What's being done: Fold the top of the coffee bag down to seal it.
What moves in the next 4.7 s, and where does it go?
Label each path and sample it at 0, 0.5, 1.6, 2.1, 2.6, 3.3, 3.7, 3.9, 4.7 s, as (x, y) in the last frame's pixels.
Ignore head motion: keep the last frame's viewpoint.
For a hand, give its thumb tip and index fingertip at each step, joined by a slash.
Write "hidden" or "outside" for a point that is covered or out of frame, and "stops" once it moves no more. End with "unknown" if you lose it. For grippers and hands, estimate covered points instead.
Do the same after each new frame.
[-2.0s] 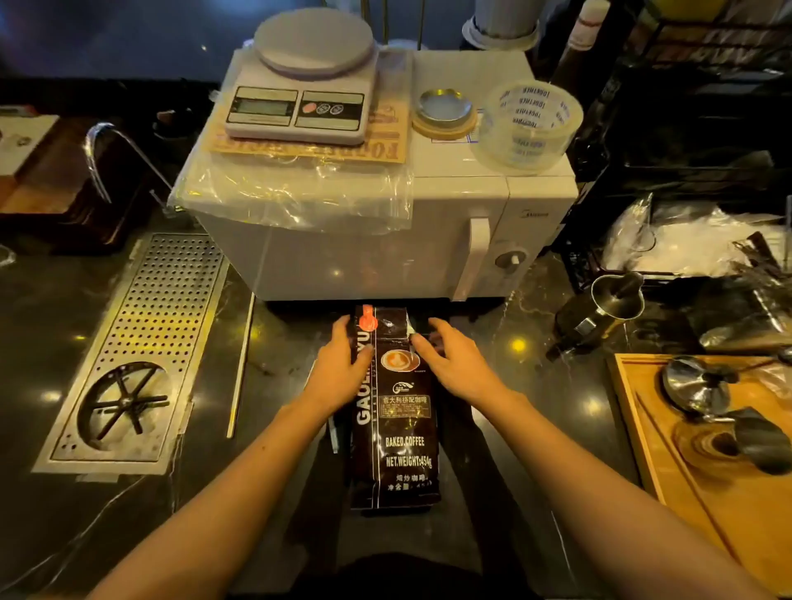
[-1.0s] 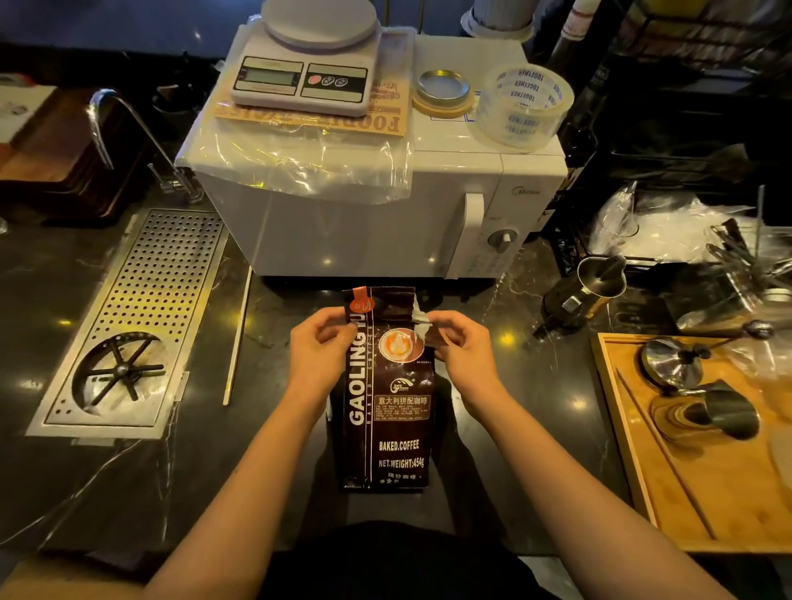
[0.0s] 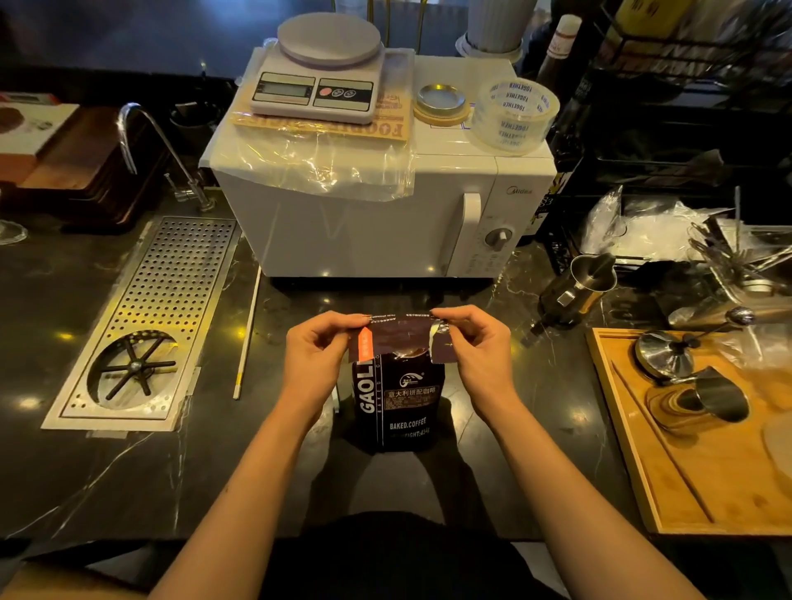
left hand: (348, 329)/(367, 320) (377, 339)/(373, 328) (403, 335)/(405, 328) (404, 339)/(407, 331) (404, 338)/(405, 328) (392, 336)/(394, 331) (395, 339)/(396, 334) (395, 340)/(391, 334) (371, 339)/(380, 333)
right hand: (443, 324)/(434, 312) (450, 323)/(439, 314) (432, 337)/(430, 331) (429, 338)/(427, 331) (436, 332)/(421, 326) (427, 331)/(422, 335) (412, 336)/(406, 339) (410, 333)/(406, 337) (426, 335)/(420, 337)

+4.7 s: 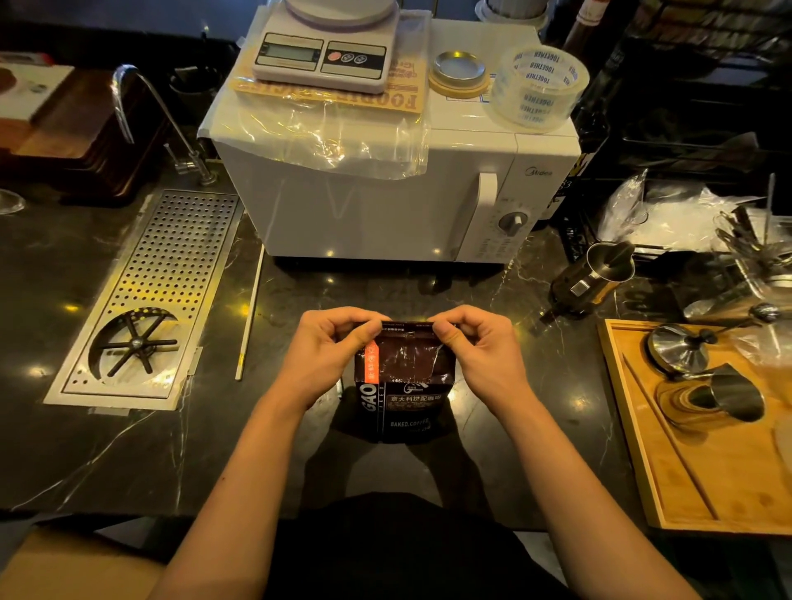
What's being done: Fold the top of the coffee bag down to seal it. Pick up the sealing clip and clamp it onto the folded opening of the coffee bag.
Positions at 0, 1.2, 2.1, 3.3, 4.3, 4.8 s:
dark brown coffee bag: (403, 380) (401, 382) (404, 378) (364, 403) (306, 419) (312, 410)
light blue sealing clip: (338, 377) (338, 377) (338, 377) (338, 377) (333, 336) (383, 333)
left hand: (377, 327)/(387, 320) (389, 335)/(394, 326) (390, 331)/(390, 317) (331, 373)/(329, 358) (263, 402)/(263, 382) (273, 382)/(270, 369)
right hand: (434, 324)/(428, 326) (418, 322)/(415, 323) (431, 318)/(431, 321) (393, 352)/(383, 347) (356, 335)/(336, 334) (402, 333)/(396, 328)

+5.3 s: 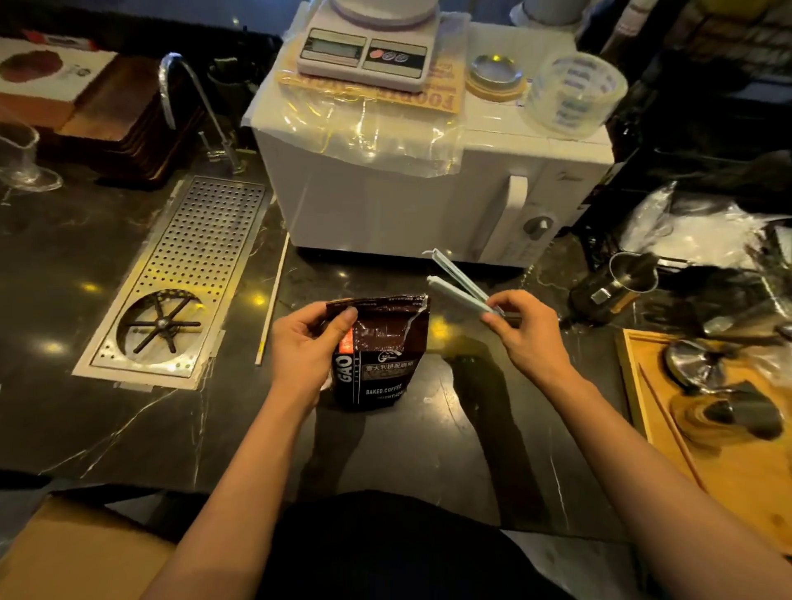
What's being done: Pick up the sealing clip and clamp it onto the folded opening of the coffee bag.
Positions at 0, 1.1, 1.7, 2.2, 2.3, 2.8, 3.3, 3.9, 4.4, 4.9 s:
dark brown coffee bag: (379, 351) (387, 339) stops
light blue sealing clip: (462, 285) (414, 294) (392, 302) (387, 305) (387, 306) (387, 308) (381, 307) (381, 303) stops
left hand: (352, 315)/(355, 305) (366, 299)/(370, 285) (365, 300)/(366, 288) (358, 304)/(359, 285) (355, 309)/(359, 286) (358, 323)/(350, 288) (358, 329)/(349, 295) (342, 318)/(335, 282) (338, 305)/(335, 285) (339, 306)/(335, 289)
right hand: (483, 316)/(484, 309) (450, 314)/(446, 300) (426, 311)/(439, 285) (421, 308)/(416, 288) (421, 308)/(417, 288) (421, 310)/(418, 286) (411, 310)/(411, 284) stops

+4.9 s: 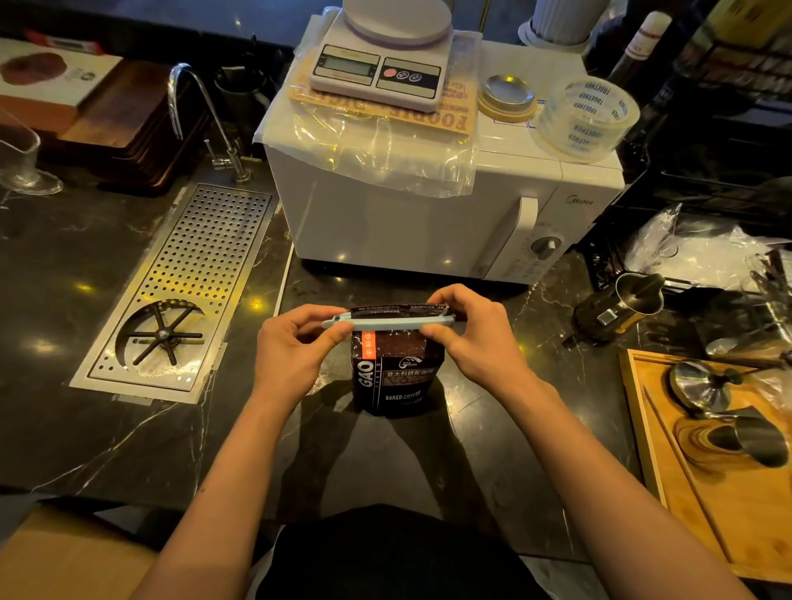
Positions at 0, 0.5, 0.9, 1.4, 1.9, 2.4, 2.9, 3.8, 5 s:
left hand: (348, 325)/(344, 307) (349, 329)/(346, 313) (351, 329)/(348, 314) (349, 326)/(349, 314) (367, 329)/(370, 307) (364, 331)/(369, 314) (365, 336)/(369, 318) (363, 330)/(367, 313) (382, 334)/(383, 312)
right hand: (422, 329)/(427, 306) (424, 331)/(428, 310) (423, 333)/(428, 311) (422, 329)/(424, 308) (424, 334)/(425, 312) (383, 329)/(380, 309) (375, 332)/(379, 316) (414, 332)/(411, 312) (405, 336)/(398, 312)

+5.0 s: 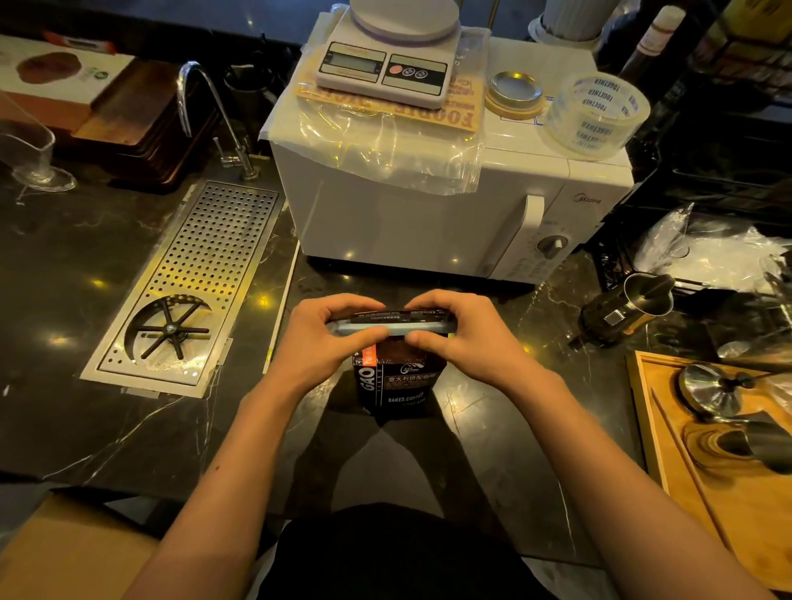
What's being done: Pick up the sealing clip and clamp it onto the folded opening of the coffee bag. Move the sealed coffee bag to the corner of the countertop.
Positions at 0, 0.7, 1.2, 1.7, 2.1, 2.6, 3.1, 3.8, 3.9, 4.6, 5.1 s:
dark brown coffee bag: (398, 365) (398, 362) (400, 361) (398, 358) (398, 358) (399, 358) (399, 354) (398, 352) (397, 350) (389, 333) (423, 329)
light blue sealing clip: (392, 328) (392, 326) (397, 324) (394, 318) (392, 318) (393, 317) (394, 311) (394, 308) (393, 306) (390, 286) (431, 279)
left hand: (385, 331)/(385, 309) (380, 333)/(383, 309) (374, 328)/(375, 306) (372, 322)/(372, 301) (363, 324)/(360, 302) (354, 326)/(352, 303) (380, 356)/(360, 308) (391, 385)/(361, 321) (391, 384)/(364, 321) (370, 366)/(352, 294) (393, 372)/(380, 277)
right hand: (407, 334)/(401, 309) (407, 329)/(403, 310) (420, 325)/(421, 308) (433, 321)/(425, 303) (433, 322)/(438, 301) (443, 322)/(443, 299) (429, 356)/(439, 309) (409, 377)/(438, 324) (410, 375)/(437, 325) (402, 364)/(433, 312) (432, 371)/(477, 315)

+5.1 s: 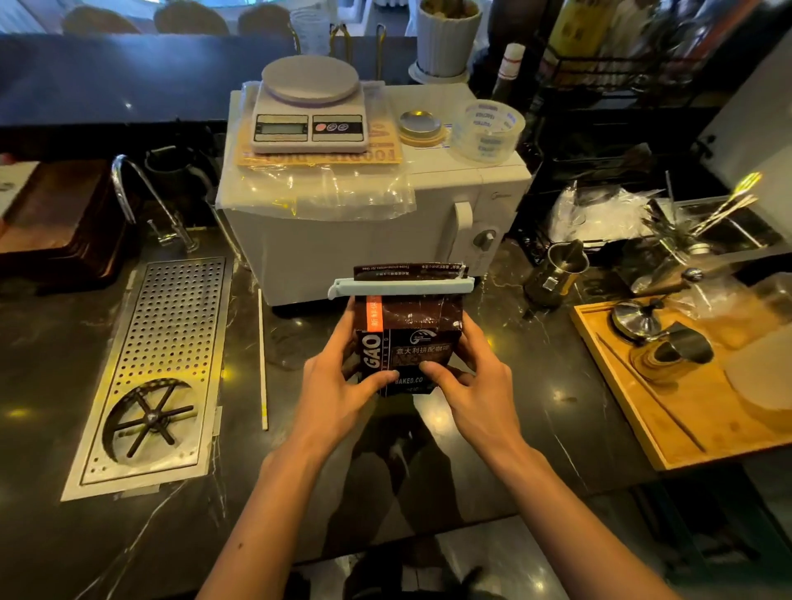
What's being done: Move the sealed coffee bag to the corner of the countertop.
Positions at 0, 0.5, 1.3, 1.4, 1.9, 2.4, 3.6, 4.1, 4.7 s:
dark brown coffee bag: (408, 330) (641, 410) outside outside outside hidden hidden hidden hidden
light blue sealing clip: (402, 287) (646, 357) outside outside outside hidden hidden hidden hidden
left hand: (393, 376)/(359, 298) (619, 461)/(606, 362) outside outside outside unknown
right hand: (426, 364)/(448, 305) (656, 453)/(721, 399) outside outside outside unknown

